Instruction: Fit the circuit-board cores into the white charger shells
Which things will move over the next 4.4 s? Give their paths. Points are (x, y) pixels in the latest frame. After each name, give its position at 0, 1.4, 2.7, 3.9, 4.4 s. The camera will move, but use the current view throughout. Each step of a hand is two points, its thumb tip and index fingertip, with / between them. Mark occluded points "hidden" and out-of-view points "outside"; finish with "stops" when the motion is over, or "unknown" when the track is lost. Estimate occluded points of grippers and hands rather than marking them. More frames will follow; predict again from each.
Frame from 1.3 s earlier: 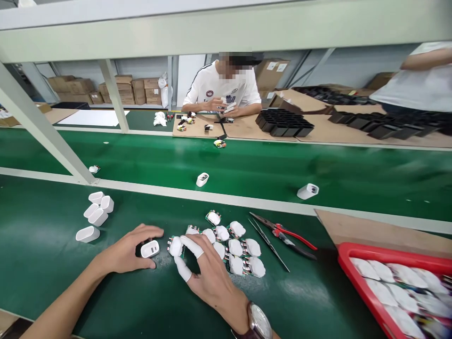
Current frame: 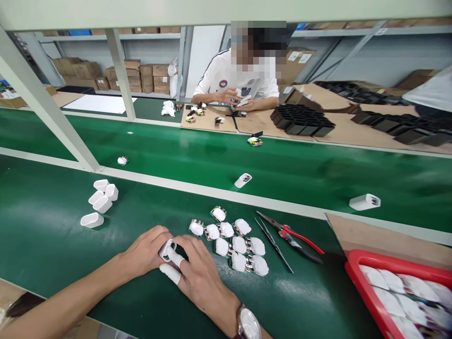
metal tweezers: (275, 244) (275, 244) (197, 248) (279, 251) (314, 286)
left hand: (171, 251)/(173, 244) (168, 245)/(171, 225) (162, 255)/(169, 235) (164, 259)/(169, 248) (167, 244)/(167, 245)
right hand: (169, 263)/(169, 258) (232, 245)/(226, 236) (204, 257)/(193, 258) (279, 256)/(276, 247) (255, 253)/(246, 243)

